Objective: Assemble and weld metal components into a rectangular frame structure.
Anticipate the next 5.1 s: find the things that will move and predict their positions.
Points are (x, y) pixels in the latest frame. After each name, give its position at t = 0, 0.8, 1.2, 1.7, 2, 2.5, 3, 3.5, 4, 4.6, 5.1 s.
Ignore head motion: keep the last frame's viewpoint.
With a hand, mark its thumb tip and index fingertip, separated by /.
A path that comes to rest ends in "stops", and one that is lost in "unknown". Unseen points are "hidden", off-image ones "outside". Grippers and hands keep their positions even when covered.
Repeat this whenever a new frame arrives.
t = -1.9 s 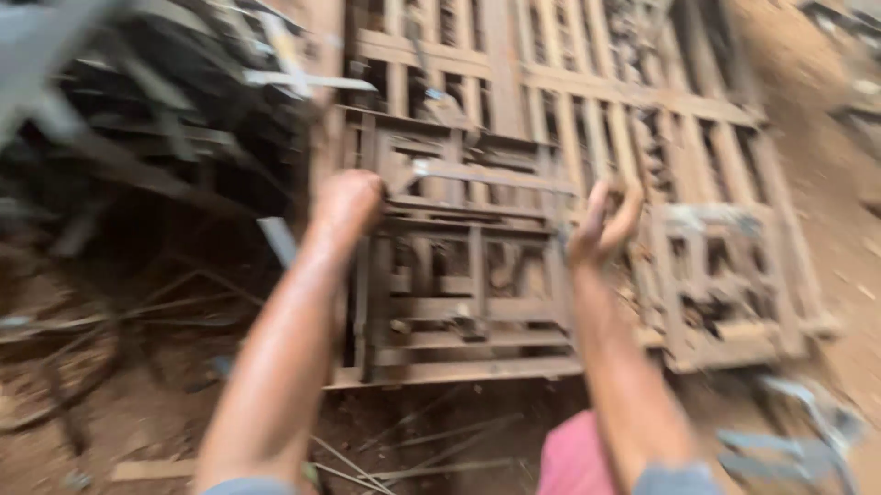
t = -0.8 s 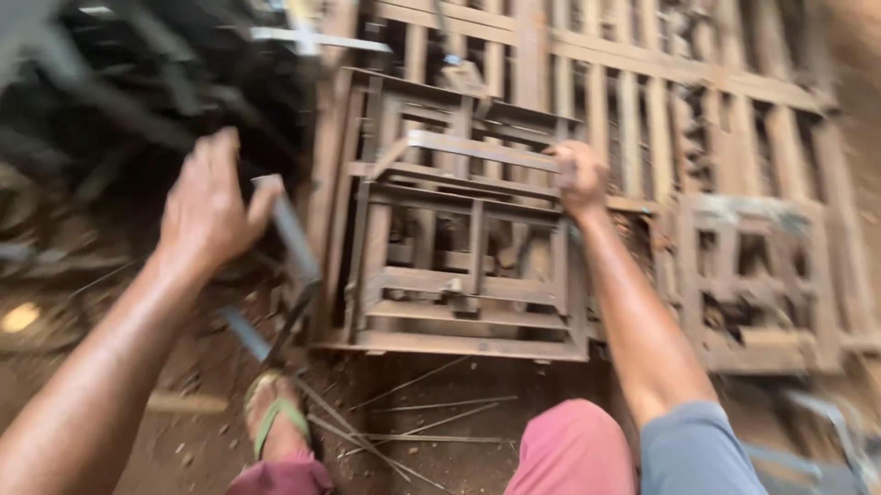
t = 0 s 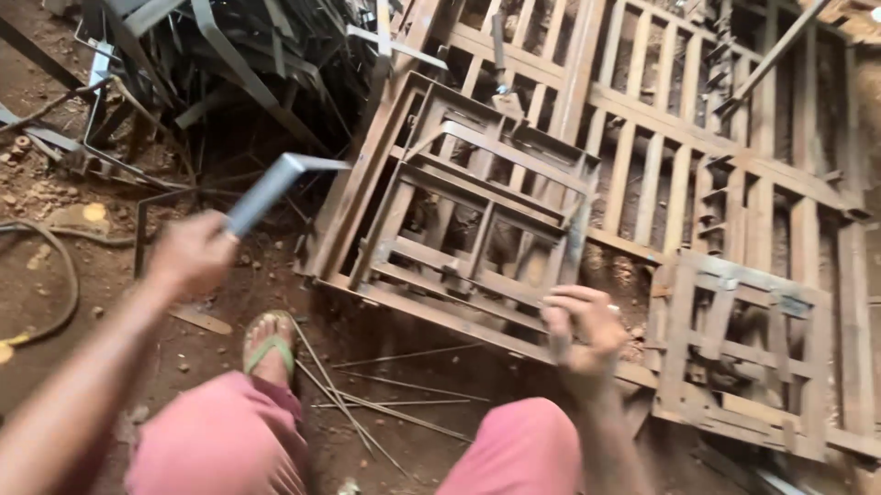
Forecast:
bent gray flat metal strip: (252, 208) (571, 281) (556, 162) (530, 155) (524, 158) (528, 171) (525, 176) (523, 166) (523, 178) (532, 86) (378, 175)
left hand: (241, 241)/(233, 232) (424, 284)/(432, 224) (459, 294)/(451, 241) (479, 303)/(472, 262) (479, 308)/(475, 284) (480, 300)/(479, 285) (479, 287)/(478, 278) (474, 296)/(479, 274) (475, 297)/(478, 289) (446, 131)/(402, 72) (344, 75)/(331, 88)
right hand: (554, 311)/(552, 302) (500, 370)/(499, 362) (545, 197)/(535, 210) (527, 201)/(523, 219) (515, 209)/(511, 227) (521, 207)/(515, 224) (516, 211)/(506, 223) (506, 215)/(517, 209) (506, 227)/(498, 240) (538, 212)/(536, 254) (379, 384)/(329, 440)

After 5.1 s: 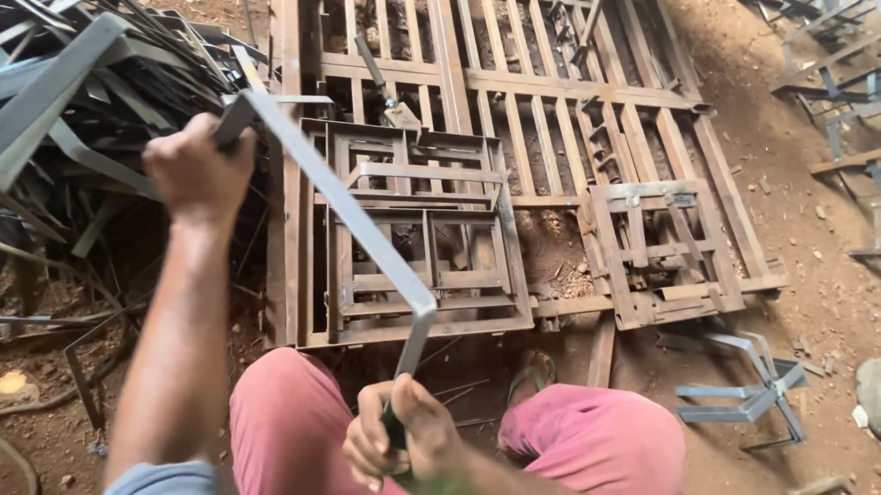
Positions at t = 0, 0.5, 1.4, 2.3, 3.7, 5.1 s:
bent gray flat metal strip: (339, 198) (277, 222) (451, 142) (444, 164) (439, 156) (445, 160)
left hand: (227, 122)/(217, 140) (197, 130)/(193, 150) (426, 278)/(407, 256) (435, 277)/(429, 269) (440, 290)/(434, 270) (440, 280)/(433, 257)
right hand: (419, 383)/(399, 455) (398, 373)/(372, 420) (465, 197)/(455, 218) (452, 205)/(442, 226) (433, 194)/(453, 178) (443, 213)/(446, 202)

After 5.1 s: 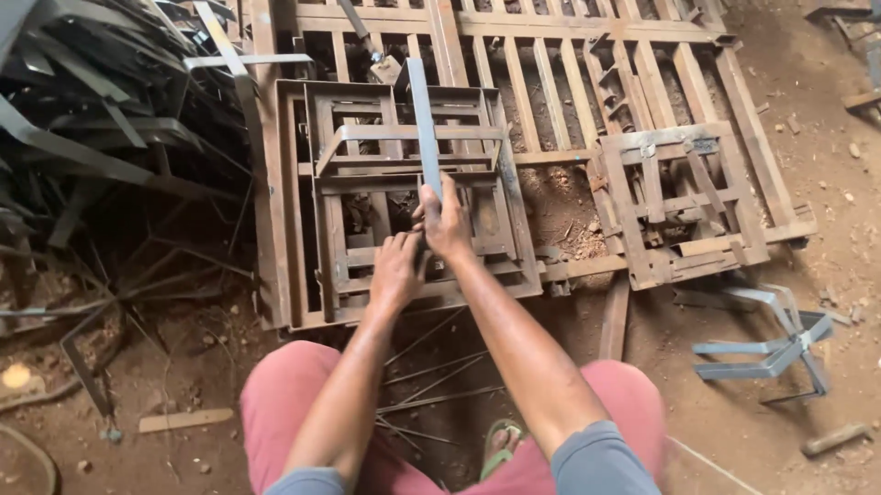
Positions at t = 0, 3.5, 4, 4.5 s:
left hand: (429, 257)/(419, 233) (432, 123)/(412, 137) (434, 120)/(403, 126) (467, 241)/(446, 193)

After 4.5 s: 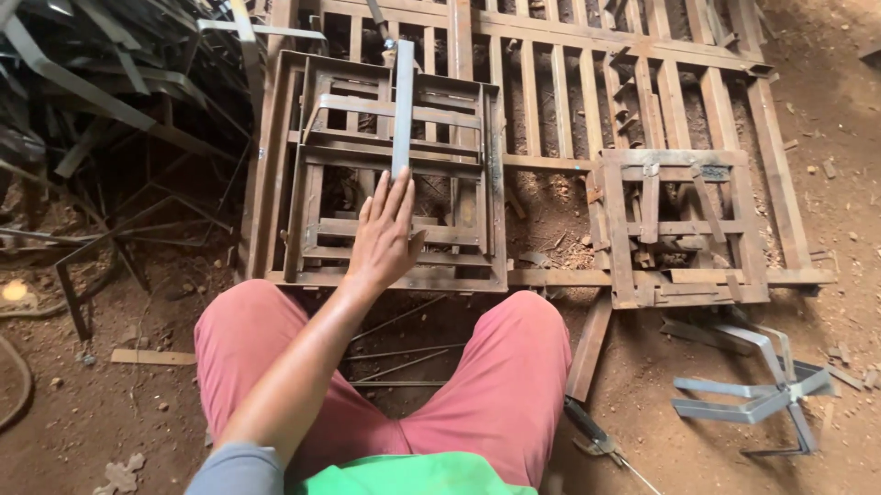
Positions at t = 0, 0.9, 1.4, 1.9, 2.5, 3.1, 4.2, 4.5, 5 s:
bent gray flat metal strip: (402, 110) (408, 120) (452, 103) (422, 98) (380, 92) (356, 113) stops
welding electrode holder with rod: (589, 429) (589, 429) (589, 429) (602, 421) (556, 436) (651, 426) (494, 293) (489, 294) (478, 297)
left hand: (424, 227)/(405, 174) (409, 214)/(397, 175) (382, 195)/(400, 159) (299, 171)/(285, 164) (372, 207)/(367, 155) (383, 224)/(382, 167) (382, 215)/(387, 164) stops

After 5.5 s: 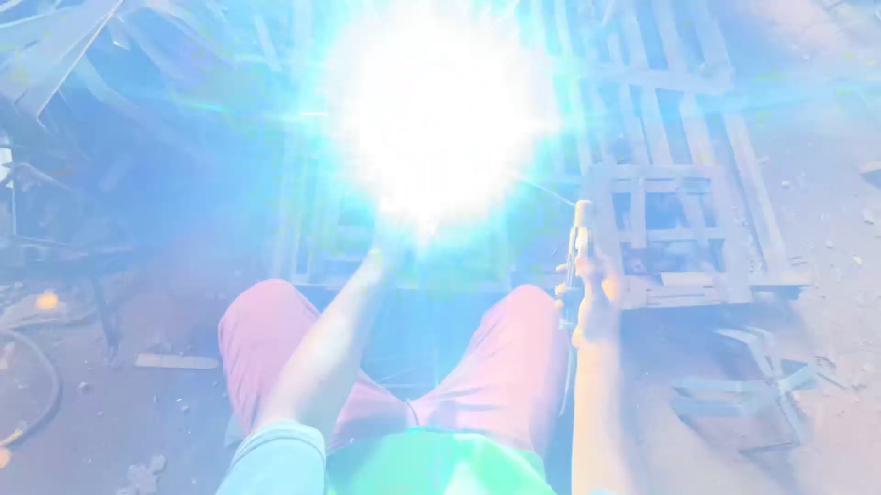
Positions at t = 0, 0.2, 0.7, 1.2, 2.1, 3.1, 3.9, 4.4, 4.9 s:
welding electrode holder with rod: (578, 258) (581, 262) (563, 257) (564, 258) (605, 218) (402, 302) (352, 260) stops
left hand: (429, 230)/(424, 181) (423, 230)/(422, 182) (415, 220)/(420, 179) (426, 232)/(423, 182) (417, 221)/(421, 188) (329, 218)/(318, 214) (329, 230)/(297, 217) stops
right hand: (580, 261)/(589, 238) (564, 281)/(594, 248) (545, 282)/(582, 253) (544, 286)/(577, 250) (605, 238)/(613, 199) (410, 339)/(427, 279) (352, 291)/(374, 249) stops

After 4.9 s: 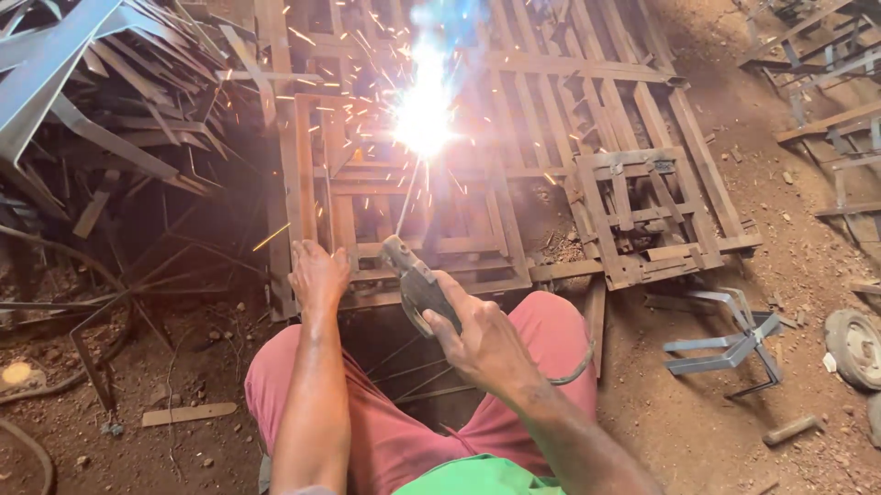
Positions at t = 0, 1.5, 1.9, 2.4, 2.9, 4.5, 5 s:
welding electrode holder with rod: (416, 282) (413, 276) (420, 282) (424, 280) (674, 257) (581, 250) (749, 337)
left hand: (343, 250)/(303, 239) (344, 250)/(310, 241) (347, 248)/(309, 237) (346, 248)/(310, 237) (349, 256)/(308, 234) (352, 266)/(295, 243) (356, 269)/(304, 241)
right hand: (429, 314)/(437, 268) (425, 311)/(434, 262) (431, 311)/(435, 271) (433, 308)/(438, 269) (681, 276)/(650, 255) (594, 262)/(575, 264) (733, 359)/(756, 366)

